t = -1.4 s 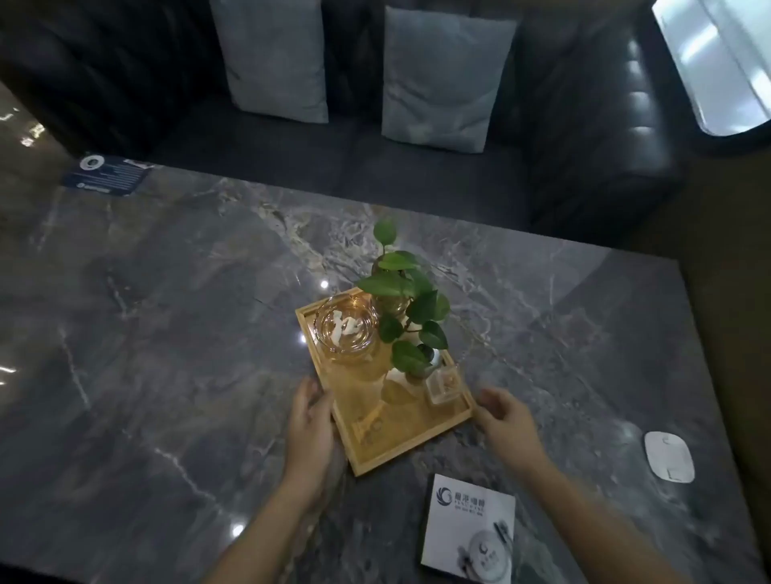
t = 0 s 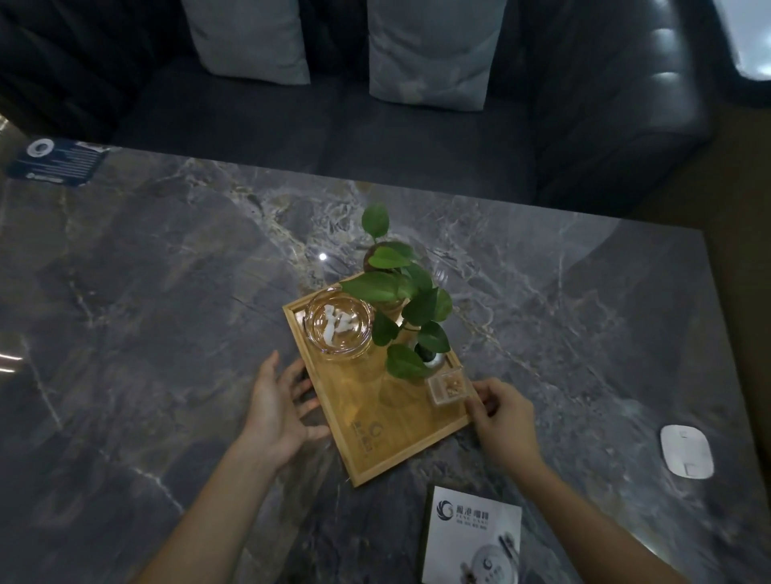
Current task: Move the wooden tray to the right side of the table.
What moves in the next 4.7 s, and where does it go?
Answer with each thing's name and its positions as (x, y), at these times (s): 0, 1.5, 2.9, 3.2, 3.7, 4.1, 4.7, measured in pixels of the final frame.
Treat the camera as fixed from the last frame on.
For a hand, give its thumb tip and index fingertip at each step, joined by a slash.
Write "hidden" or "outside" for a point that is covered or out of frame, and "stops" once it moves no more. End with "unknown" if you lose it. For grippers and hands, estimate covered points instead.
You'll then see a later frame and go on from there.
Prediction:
wooden tray with plant and ashtray: (379, 379) (495, 363) (582, 329) (592, 317) (596, 310) stops
left hand: (280, 352)/(314, 356) (408, 340)/(433, 340) (519, 289)/(532, 297) (535, 272)/(532, 282) (529, 260)/(505, 277) (559, 337)/(528, 310) (570, 382)/(546, 340)
right hand: (468, 397)/(463, 393) (568, 385)/(565, 383) (635, 375)/(633, 375) (639, 377)/(642, 383) (642, 380)/(644, 385) (658, 394)/(657, 380) (574, 416)/(570, 368)

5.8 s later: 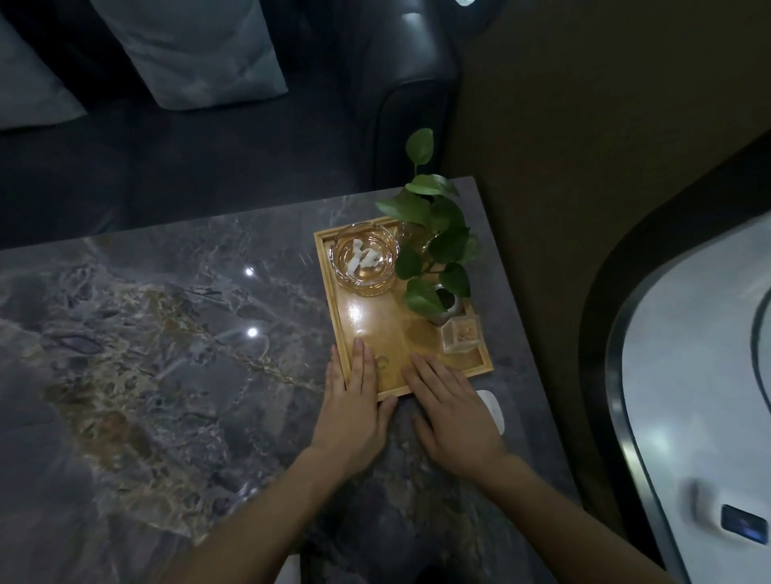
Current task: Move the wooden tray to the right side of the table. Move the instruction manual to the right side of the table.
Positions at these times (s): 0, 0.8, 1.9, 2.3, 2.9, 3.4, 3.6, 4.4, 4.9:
wooden tray with plant and ashtray: (401, 307) (444, 310) (460, 307) stops
white square instruction manual: (288, 572) (288, 572) (288, 572) (288, 572) (288, 572) (315, 521) (317, 519) (312, 524) (331, 485)
left hand: (398, 390)/(366, 350) (452, 407)/(409, 346) (450, 386)/(423, 341) (432, 410)/(417, 356) outside/(255, 515) outside/(209, 562) outside/(205, 557) outside outside/(187, 551)
right hand: (413, 410)/(407, 366) (448, 416)/(448, 370) (463, 416)/(462, 363) (446, 441)/(449, 384) outside/(294, 528) outside/(269, 564) outside/(272, 553) outside/(278, 547) (286, 583)/(285, 556)

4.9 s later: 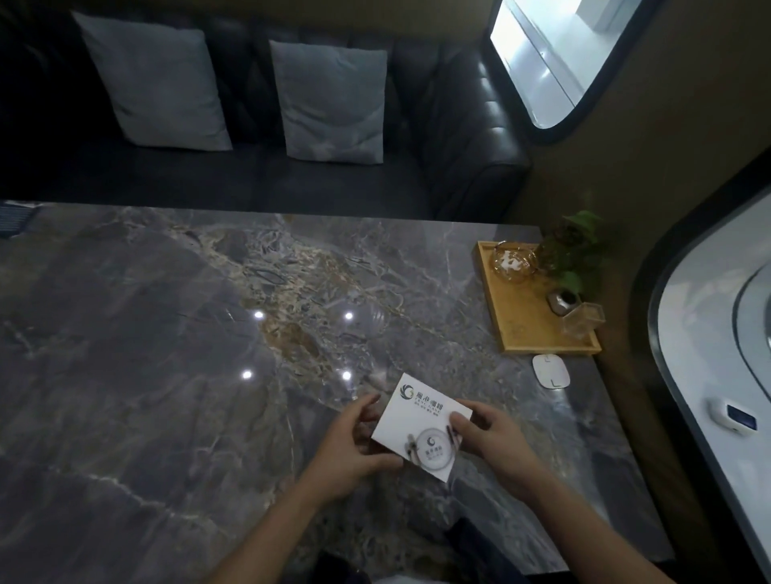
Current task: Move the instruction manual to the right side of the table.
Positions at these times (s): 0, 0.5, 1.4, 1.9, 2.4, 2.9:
white square instruction manual: (422, 426) (492, 412) (597, 412) (617, 411) (623, 404) (643, 403)
left hand: (402, 467)/(380, 393) (475, 437)/(451, 414) (574, 428)/(564, 404) (592, 424)/(578, 406) (593, 421)/(575, 406) (590, 418)/(595, 413)
right hand: (452, 419)/(445, 408) (512, 425)/(510, 414) (603, 446)/(602, 422) (623, 440)/(616, 407) (620, 434)/(609, 402) (626, 434)/(608, 419)

